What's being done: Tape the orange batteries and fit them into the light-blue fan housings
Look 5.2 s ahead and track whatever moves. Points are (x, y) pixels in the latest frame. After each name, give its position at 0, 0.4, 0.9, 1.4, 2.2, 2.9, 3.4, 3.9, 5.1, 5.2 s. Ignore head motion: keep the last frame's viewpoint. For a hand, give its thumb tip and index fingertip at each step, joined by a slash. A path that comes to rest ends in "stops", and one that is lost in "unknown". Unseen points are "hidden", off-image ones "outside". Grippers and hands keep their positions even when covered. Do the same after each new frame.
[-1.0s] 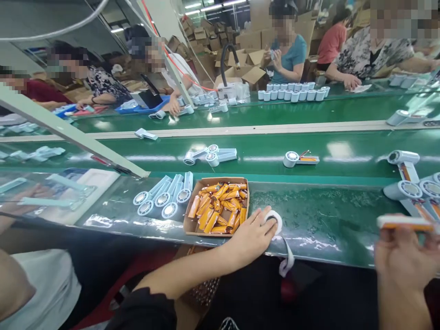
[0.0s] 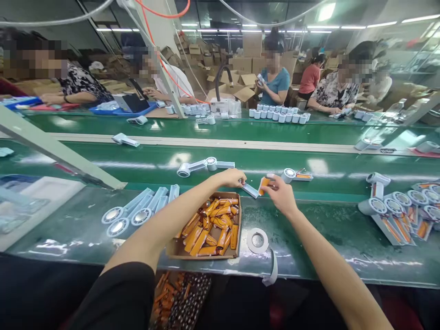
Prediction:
white tape roll: (257, 241) (257, 241) (257, 241) (258, 241) (265, 276) (207, 267) (192, 265) (223, 288) (275, 278) (280, 278)
orange battery: (263, 185) (255, 186) (254, 183) (270, 175) stops
light-blue fan housing: (246, 187) (248, 185) (247, 181) (263, 179) stops
orange battery: hidden hidden hidden hidden hidden hidden (221, 225) (253, 263) (298, 272) (311, 272)
left hand: (241, 186)/(242, 186) (250, 181)/(249, 179) (256, 178)/(251, 173) (258, 254)/(252, 242) (258, 286)/(266, 285) (203, 278)/(209, 276) (182, 270)/(189, 272) (214, 292)/(221, 292) (274, 284)/(282, 279) (280, 288)/(287, 281)
right hand: (261, 186)/(264, 177) (254, 190)/(253, 185) (258, 190)/(257, 184) (272, 260)/(278, 263) (300, 279)/(297, 280) (222, 297)/(227, 269) (216, 229)/(218, 227) (254, 269)/(253, 258) (299, 279)/(301, 258) (307, 275)/(315, 263)

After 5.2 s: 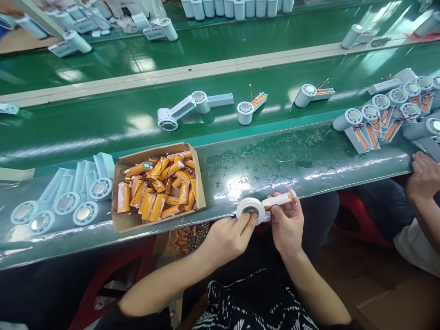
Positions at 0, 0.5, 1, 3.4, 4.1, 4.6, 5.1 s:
white tape roll: (250, 212) (235, 187) (238, 189) (238, 189) (239, 184) (199, 252) (198, 253)
orange battery: (278, 200) (319, 168) (321, 191) (247, 88) (252, 81) stops
light-blue fan housing: (210, 101) (210, 101) (220, 93) (237, 93) (242, 88) stops
left hand: (247, 222)/(255, 214) (234, 203)/(241, 190) (222, 102)/(220, 100) (241, 87)/(232, 80) (234, 195)/(232, 191) (186, 260)/(195, 258) (192, 258)/(198, 259)
right hand: (273, 205)/(283, 191) (316, 173)/(330, 159) (318, 193)/(327, 180) (251, 179)/(247, 167) (264, 222)/(262, 229) (214, 194)/(217, 198) (173, 180)/(181, 179)

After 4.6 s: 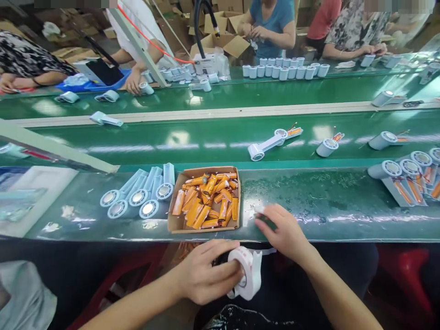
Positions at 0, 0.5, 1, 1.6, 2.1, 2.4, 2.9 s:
white tape roll: (245, 271) (243, 271) (274, 281) (270, 215) (280, 231) (280, 246) (281, 252)
orange battery: hidden (229, 193) (273, 195) (287, 207) (329, 228) (309, 230) (305, 249)
orange battery: hidden hidden (251, 195) (276, 206) stops
left hand: (231, 276)/(238, 276) (234, 276)/(239, 278) (266, 285)/(270, 285) (267, 227)/(276, 221) (274, 237)/(287, 238) (270, 250)/(284, 252) (277, 258)/(282, 256)
right hand: (257, 218)/(257, 222) (224, 197)/(229, 198) (271, 200)/(272, 199) (298, 214)/(291, 217) (340, 222)/(330, 222) (316, 235)/(307, 222) (305, 258)/(298, 232)

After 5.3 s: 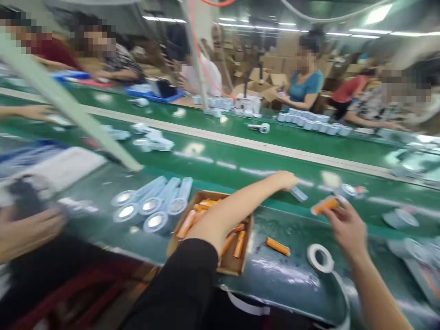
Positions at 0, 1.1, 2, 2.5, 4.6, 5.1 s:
white tape roll: (320, 258) (320, 258) (294, 231) (270, 295) (282, 266) (282, 266)
orange battery: (326, 205) (309, 196) (349, 210) stops
light-blue fan housing: (294, 190) (305, 189) (340, 201) stops
orange battery: (278, 247) (278, 247) (278, 247) (297, 283) hidden (314, 209)
light-blue fan housing: hidden (163, 151) (163, 151) (163, 151) hidden (274, 192)
right hand: (315, 201)/(321, 194) (313, 204)/(317, 198) (294, 272)/(293, 260) (303, 294)/(293, 291) unknown

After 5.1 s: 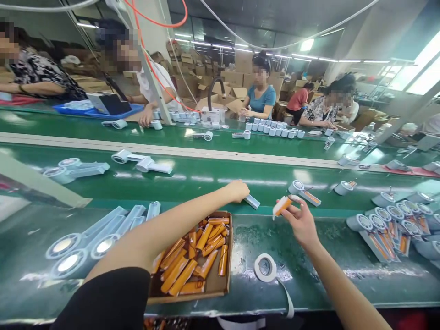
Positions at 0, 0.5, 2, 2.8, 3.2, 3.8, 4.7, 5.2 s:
white tape roll: (265, 268) (265, 268) (261, 268) outside outside outside outside (264, 252)
orange battery: (282, 206) (261, 199) (276, 186) stops
light-blue fan housing: (248, 198) hidden (287, 191) stops
orange battery: hidden hidden hidden (205, 240) (236, 283) outside (311, 312) (324, 252)
right hand: (281, 209)/(286, 199) (259, 203)/(255, 195) (285, 293)/(284, 303) (215, 247)/(211, 251) (251, 276)/(246, 259) outside (301, 328)/(306, 309) (314, 252)/(329, 236)

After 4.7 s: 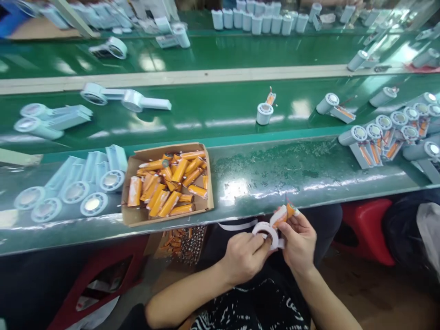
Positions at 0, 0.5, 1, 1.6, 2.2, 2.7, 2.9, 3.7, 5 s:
white tape roll: (265, 237) (250, 176) (248, 175) (248, 175) (248, 175) (248, 175) (248, 175) (245, 248) (257, 241)
orange battery: (283, 214) (314, 163) (316, 195) (259, 129) (246, 133) (251, 113) (244, 108) (256, 105) (256, 105)
light-blue fan housing: (143, 101) (143, 101) (153, 105) (234, 131) (237, 127) (242, 115) (239, 113) (251, 116) (251, 116)
left hand: (274, 248)/(269, 244) (241, 171)/(239, 168) (164, 96)/(151, 106) (224, 130)/(229, 133) (234, 118)/(236, 122) (239, 111)/(235, 109) (244, 137)/(245, 130) (231, 260)/(240, 254) (251, 249)/(256, 244)
right hand: (278, 224)/(286, 211) (301, 169)/(321, 152) (312, 194)/(320, 182) (246, 120)/(250, 108) (236, 135)/(236, 130) (258, 133)/(256, 129) (257, 182)/(263, 179) (233, 170)/(232, 166) (273, 245)/(271, 243)

